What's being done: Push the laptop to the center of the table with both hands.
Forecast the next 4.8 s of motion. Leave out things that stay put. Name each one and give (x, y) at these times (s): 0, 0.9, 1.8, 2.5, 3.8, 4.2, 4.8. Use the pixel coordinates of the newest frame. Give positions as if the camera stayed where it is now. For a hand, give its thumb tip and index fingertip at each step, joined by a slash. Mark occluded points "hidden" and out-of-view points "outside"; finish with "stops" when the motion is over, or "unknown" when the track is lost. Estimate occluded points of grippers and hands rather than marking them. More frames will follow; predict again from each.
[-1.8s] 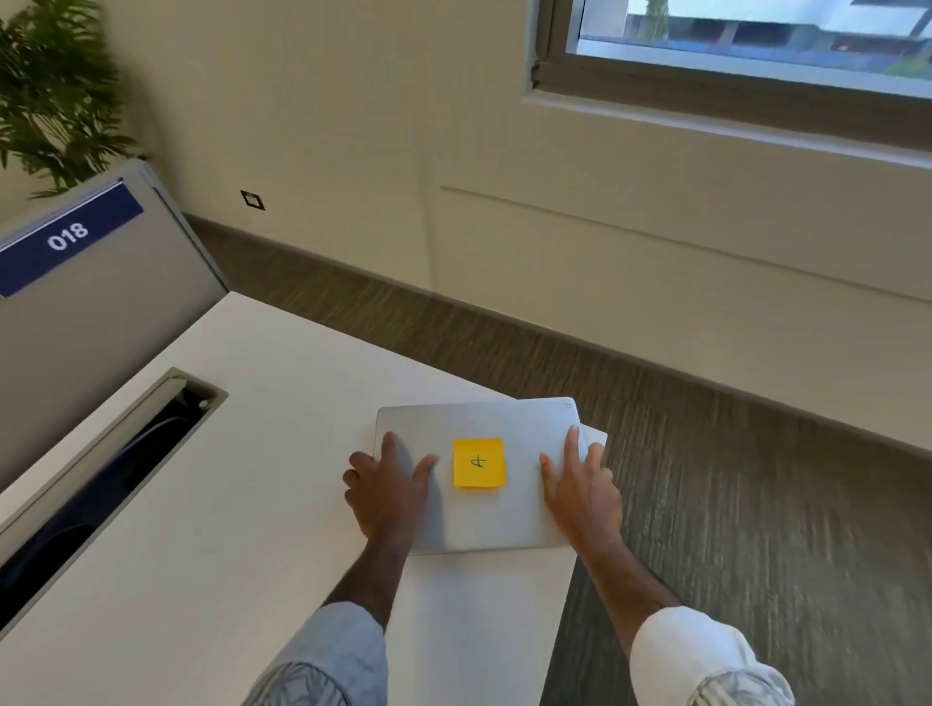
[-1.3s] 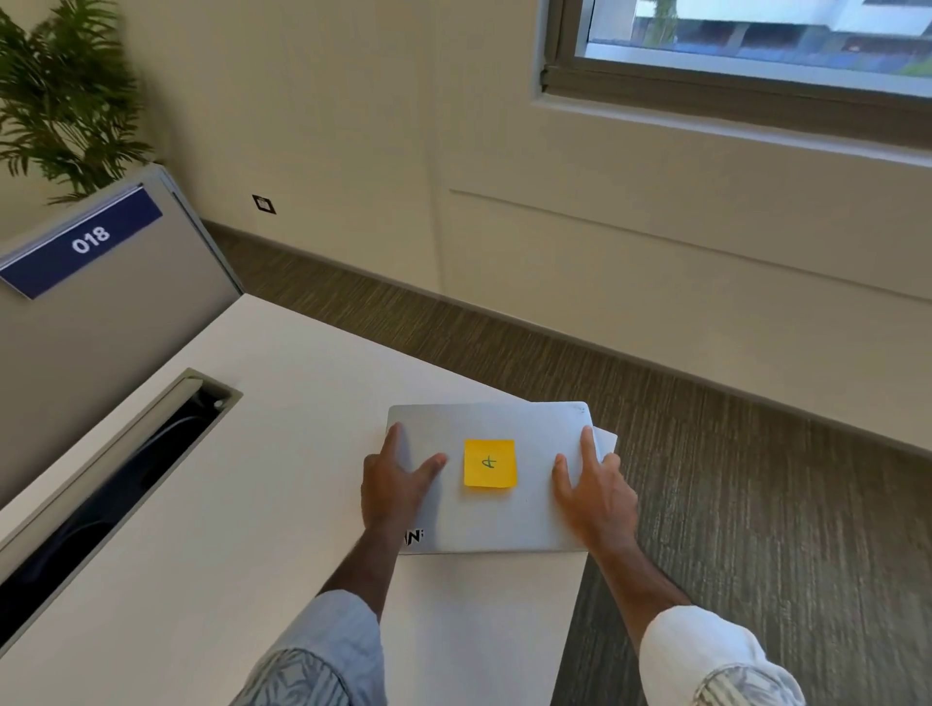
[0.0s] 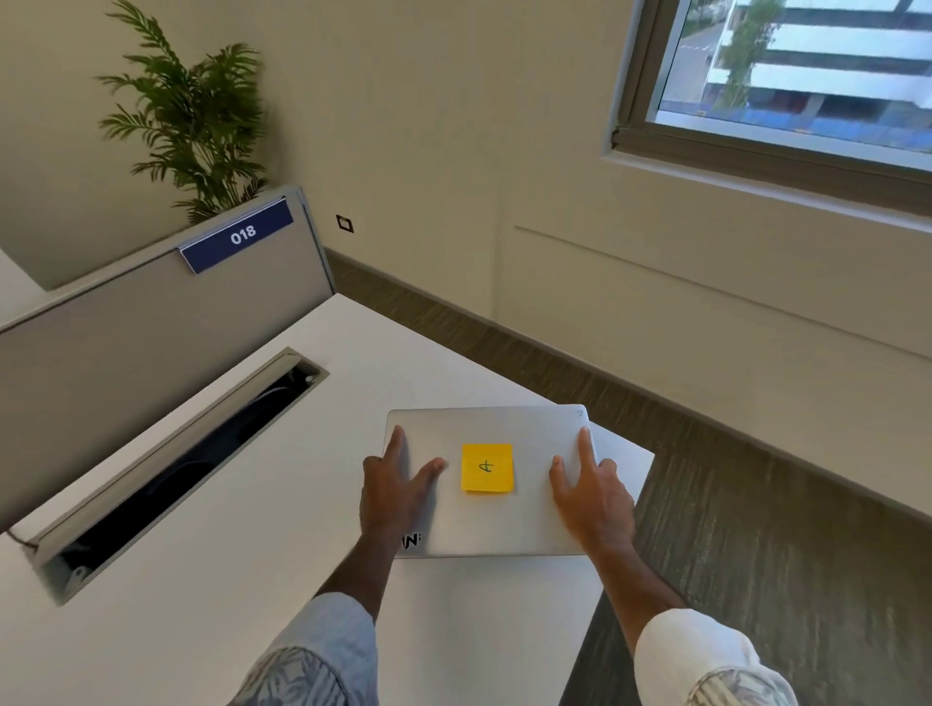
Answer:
silver laptop with yellow sticky note: (489, 479) (372, 524) (214, 602) outside outside outside outside
left hand: (443, 458)/(394, 429) (314, 511)/(259, 485) (131, 605)/(63, 591) outside outside outside outside
right hand: (561, 459)/(592, 430) (445, 489)/(479, 449) (292, 540)/(333, 483) (197, 635)/(245, 564) outside/(214, 650) outside/(214, 656) outside/(215, 662)

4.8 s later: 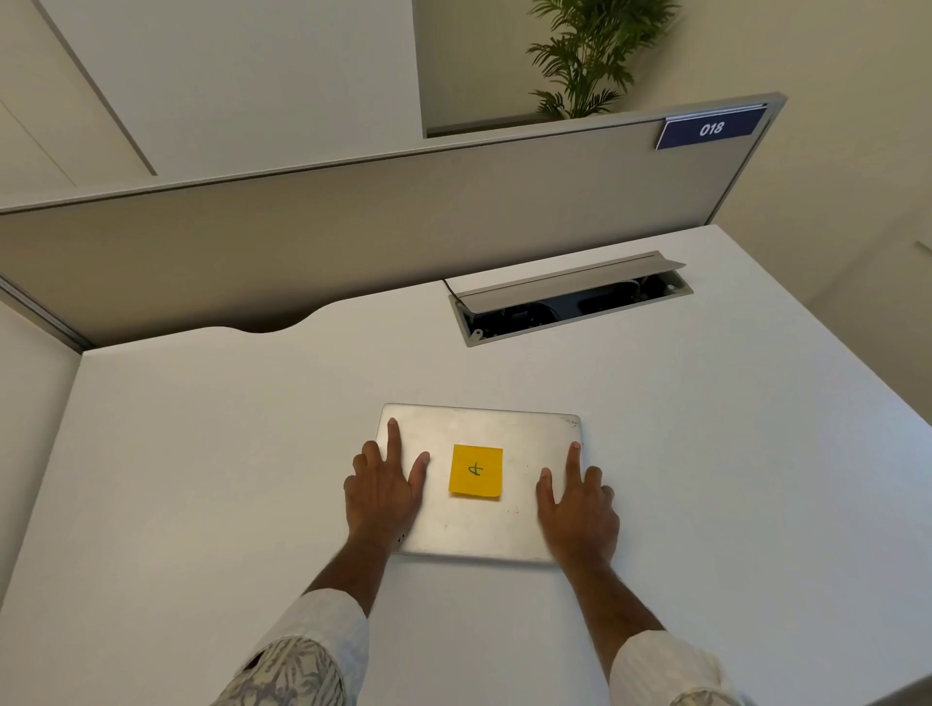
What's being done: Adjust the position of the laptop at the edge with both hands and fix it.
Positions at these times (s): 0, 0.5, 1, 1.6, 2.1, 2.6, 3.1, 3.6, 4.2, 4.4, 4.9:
silver laptop with yellow sticky note: (478, 482) (477, 482) (478, 481) (477, 482) (478, 482) (477, 483) (479, 483) (475, 474) (460, 467) stops
left hand: (421, 458)/(386, 427) (419, 459)/(385, 428) (419, 460)/(385, 432) (421, 466)/(393, 428) (423, 464)/(391, 430) (423, 458)/(389, 433) (419, 453)/(389, 420) (409, 451)/(377, 416) (387, 454)/(349, 425) (386, 458)/(346, 431) (389, 465)/(347, 440)
right hand: (548, 475)/(581, 449) (545, 477)/(578, 455) (546, 479)/(580, 457) (547, 483)/(580, 448) (548, 482)/(579, 449) (542, 477)/(573, 449) (547, 472)/(574, 444) (544, 454)/(573, 420) (527, 434)/(549, 397) (522, 434)/(542, 397) (515, 437)/(534, 401)

